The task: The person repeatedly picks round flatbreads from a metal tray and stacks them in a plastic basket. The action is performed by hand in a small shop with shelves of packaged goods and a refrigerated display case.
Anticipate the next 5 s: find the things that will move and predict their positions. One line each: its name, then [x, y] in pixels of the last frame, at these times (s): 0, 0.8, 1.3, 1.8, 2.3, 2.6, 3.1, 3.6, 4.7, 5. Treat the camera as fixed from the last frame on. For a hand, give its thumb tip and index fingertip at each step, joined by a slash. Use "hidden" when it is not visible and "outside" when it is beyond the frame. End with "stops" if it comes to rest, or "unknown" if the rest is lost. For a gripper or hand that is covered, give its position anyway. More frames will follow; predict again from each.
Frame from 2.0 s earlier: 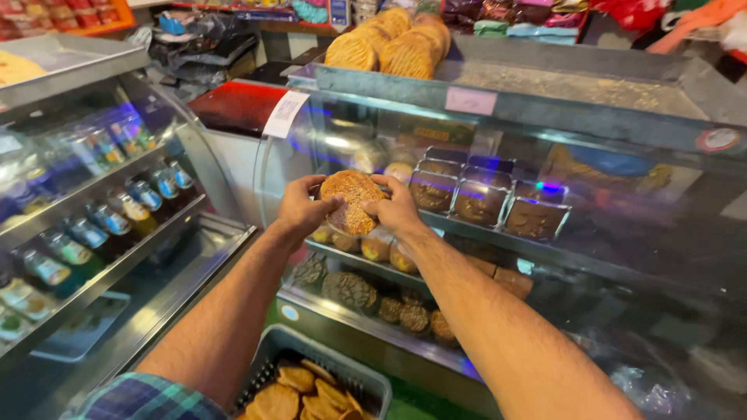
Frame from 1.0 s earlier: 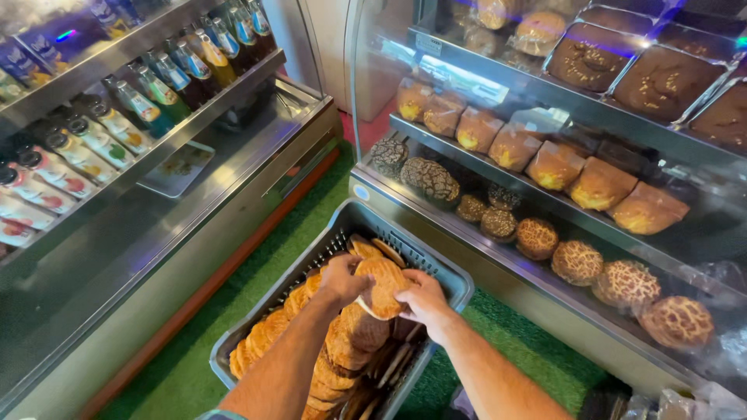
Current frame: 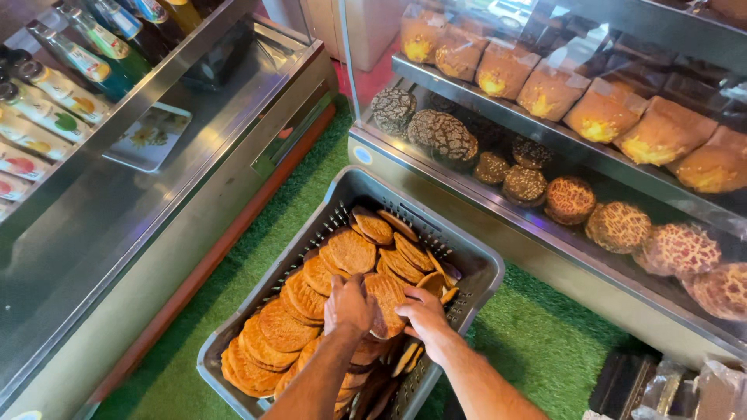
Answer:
left hand: [368, 296]/[365, 288] [357, 303]/[352, 302] [368, 288]/[360, 273] [382, 234]/[375, 207] [431, 110]/[415, 77] outside outside outside outside outside
right hand: [398, 312]/[403, 290] [397, 315]/[398, 286] [403, 287]/[410, 261] [415, 233]/[420, 200] [489, 99]/[492, 50] outside outside outside outside outside

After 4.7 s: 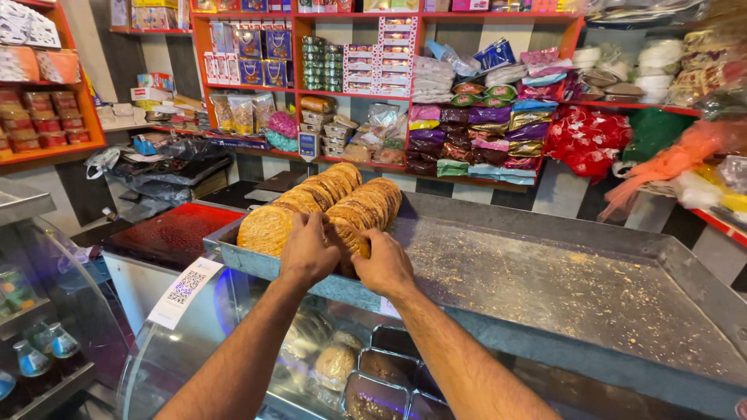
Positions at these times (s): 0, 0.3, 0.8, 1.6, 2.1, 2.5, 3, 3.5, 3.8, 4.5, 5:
stack of round golden flatbreads: [347, 241] [352, 240] [385, 239] [384, 225] [373, 239] [385, 289] outside outside outside outside outside
left hand: [331, 243]/[328, 223] [342, 246]/[340, 218] [372, 236]/[367, 211] [376, 226]/[362, 200] [374, 217]/[357, 202] [378, 277]/[355, 242] [327, 412]/[313, 375] outside outside outside outside
right hand: [353, 257]/[361, 235] [358, 243]/[368, 225] [393, 236]/[406, 219] [390, 239]/[415, 213] [381, 244]/[404, 213] [388, 308]/[412, 253] outside/[366, 381] outside outside outside outside

